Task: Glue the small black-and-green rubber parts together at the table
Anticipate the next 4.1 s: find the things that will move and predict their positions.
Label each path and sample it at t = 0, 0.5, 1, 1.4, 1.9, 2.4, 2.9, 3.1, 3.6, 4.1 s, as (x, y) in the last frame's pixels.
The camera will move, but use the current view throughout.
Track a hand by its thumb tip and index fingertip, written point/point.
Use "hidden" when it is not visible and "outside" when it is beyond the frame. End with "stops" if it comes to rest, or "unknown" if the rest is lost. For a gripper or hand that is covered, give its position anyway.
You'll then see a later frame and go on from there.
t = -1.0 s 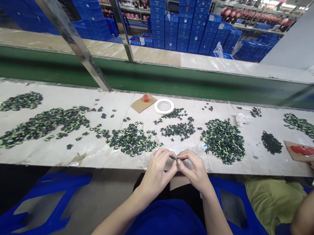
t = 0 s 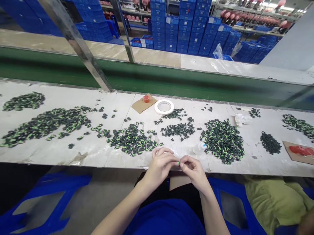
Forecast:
white glue bottle with blue tip: (199, 148) (199, 148) (202, 150) (200, 153) (189, 150) (188, 150) (188, 150) (188, 151) (190, 151) (194, 140)
left hand: (175, 160)/(180, 164) (157, 140)/(159, 138) (161, 138)/(165, 140) (169, 152)/(173, 150) (168, 152)/(170, 148) (168, 151)/(170, 149) (169, 151)/(170, 150) (168, 151)/(170, 150) (169, 151)/(170, 150) (172, 143)/(173, 141)
right hand: (179, 163)/(180, 167) (220, 156)/(220, 152) (195, 151)/(200, 147) (198, 152)/(199, 154) (188, 147)/(191, 155) (186, 146)/(190, 156) (187, 146)/(191, 155) (186, 146)/(190, 155) (205, 148)/(206, 151) (192, 141)/(201, 139)

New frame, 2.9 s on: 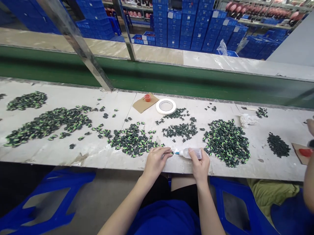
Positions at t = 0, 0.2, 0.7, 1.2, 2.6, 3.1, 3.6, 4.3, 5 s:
white glue bottle with blue tip: (191, 153) (190, 153) (193, 154) (197, 142) (194, 141) stops
black-and-green rubber part: (172, 153) (172, 153) (172, 152) (172, 153) (176, 153) (179, 155) (182, 161) (184, 164) hidden
small black rubber piece: hidden hidden hidden hidden (179, 154) (180, 155) (183, 161) (185, 164) hidden
left hand: (170, 152)/(172, 151) (170, 152)/(172, 151) (171, 153)/(172, 151) (174, 144)/(175, 142) (171, 152)/(175, 152) (176, 156)/(179, 155) (180, 162)/(182, 160) (184, 166)/(185, 164) (163, 147)/(164, 149)
right hand: (190, 148)/(194, 158) (189, 149)/(192, 158) (208, 151)/(210, 153) (195, 142)/(204, 141) (181, 155)/(179, 154) (180, 158)/(179, 157) (184, 163)/(185, 150) (187, 167)/(184, 158) (201, 150)/(214, 141)

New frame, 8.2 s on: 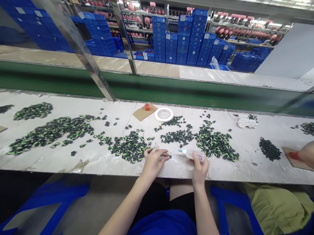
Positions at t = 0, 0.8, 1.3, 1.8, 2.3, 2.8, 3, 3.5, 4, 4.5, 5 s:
white glue bottle with blue tip: (193, 155) (189, 149) stops
black-and-green rubber part: (169, 157) (166, 152) (167, 152) (170, 155) (170, 157) (170, 160) (169, 160) (171, 163) (171, 162) (172, 162) (193, 161)
small black rubber piece: hidden hidden (176, 154) (172, 155) (171, 157) (171, 160) (171, 160) (172, 163) (173, 163) (174, 162) (195, 161)
left hand: (167, 157)/(169, 153) (166, 145)/(168, 146) (166, 154)/(170, 152) (168, 155)/(171, 155) (170, 156)/(169, 157) (168, 161)/(169, 160) (168, 161)/(169, 155) (168, 165)/(166, 154) (167, 163)/(166, 153) (167, 163)/(166, 148) (169, 162)/(165, 146)
right hand: (192, 151)/(192, 155) (182, 157)/(189, 155) (176, 156)/(175, 154) (173, 156)/(174, 152) (172, 158)/(172, 155) (173, 162)/(172, 156) (173, 163)/(173, 154) (174, 167)/(173, 160) (175, 167)/(174, 160) (176, 168)/(171, 163) (198, 165)/(195, 162)

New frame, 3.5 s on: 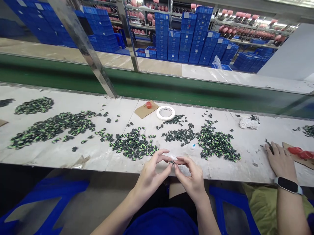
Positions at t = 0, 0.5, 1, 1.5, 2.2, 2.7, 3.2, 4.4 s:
white glue bottle with blue tip: (191, 148) (191, 148) (191, 148) (191, 148) (193, 149) (205, 154) (188, 157) (187, 158)
black-and-green rubber part: (173, 163) (173, 162) (174, 161) (195, 161) hidden hidden hidden hidden
small black rubber piece: (174, 163) (175, 162) (176, 161) (196, 161) hidden hidden hidden hidden
black-and-green rubber part: hidden hidden hidden hidden (157, 144) (170, 155) stops
left hand: (170, 164)/(168, 153) (169, 162)/(168, 152) (169, 162)/(168, 147) (170, 161)/(167, 145) (156, 148)/(159, 151) (167, 156)/(172, 154) (168, 157)/(169, 150) (168, 157)/(169, 151)
right hand: (176, 166)/(175, 159) (177, 166)/(176, 159) (178, 167)/(173, 162) (199, 165)/(197, 162) (186, 151)/(193, 147) (206, 152)/(203, 153) (185, 153)/(188, 162) (185, 153)/(188, 162)

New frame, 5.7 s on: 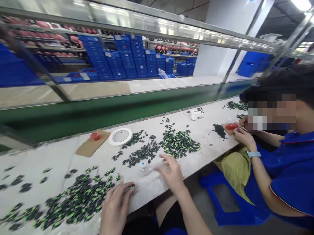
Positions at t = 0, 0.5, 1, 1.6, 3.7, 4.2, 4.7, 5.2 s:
white glue bottle with blue tip: (146, 168) (146, 168) (146, 168) (146, 168) (146, 168) (146, 168) (139, 163) (162, 155)
black-and-green rubber part: (132, 187) (136, 188) (140, 175) (138, 176) (166, 156) hidden hidden hidden
small black rubber piece: hidden hidden (144, 173) (140, 175) (167, 156) hidden hidden hidden
black-and-green rubber part: hidden hidden hidden hidden hidden hidden (116, 160) (143, 171)
left hand: (130, 189)/(133, 186) (136, 190)/(137, 189) (137, 178)/(140, 175) (136, 180)/(139, 177) (128, 183)/(129, 176) (103, 168)/(110, 160) (113, 166)/(121, 159) (145, 172)/(145, 169)
right hand: (154, 165)/(156, 155) (151, 150)/(151, 153) (146, 172)/(145, 172) (141, 177)/(139, 180) (169, 159)/(166, 156) (147, 169)/(149, 155) (138, 168)/(143, 159) (161, 158)/(163, 155)

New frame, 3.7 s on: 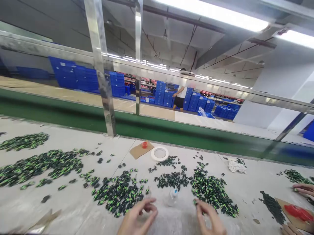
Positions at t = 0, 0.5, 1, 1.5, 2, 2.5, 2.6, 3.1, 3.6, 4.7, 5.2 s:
white glue bottle with blue tip: (172, 197) (172, 197) (169, 193) (191, 198) (184, 204) (183, 202) (183, 202) (184, 203) (184, 202) (165, 201) (163, 202)
black-and-green rubber part: hidden hidden (150, 177) (166, 205) (166, 205) (165, 205) (165, 205) (165, 205) (166, 205) (152, 217) (151, 216)
left hand: (155, 209)/(156, 202) (139, 178)/(145, 174) (146, 181)/(153, 179) (166, 208)/(168, 204) (163, 207)/(165, 202) (163, 207)/(165, 203) (163, 207)/(165, 204) (163, 206)/(165, 204) (163, 207)/(165, 205) (152, 221)/(150, 213) (150, 218)/(148, 210)
right hand: (199, 208)/(196, 202) (171, 205)/(176, 190) (165, 198)/(170, 191) (189, 201)/(190, 199) (186, 197)/(184, 207) (184, 196)/(184, 208) (184, 196)/(184, 208) (186, 197)/(186, 208) (184, 196)/(183, 207) (159, 210)/(166, 193) (172, 190)/(173, 194)

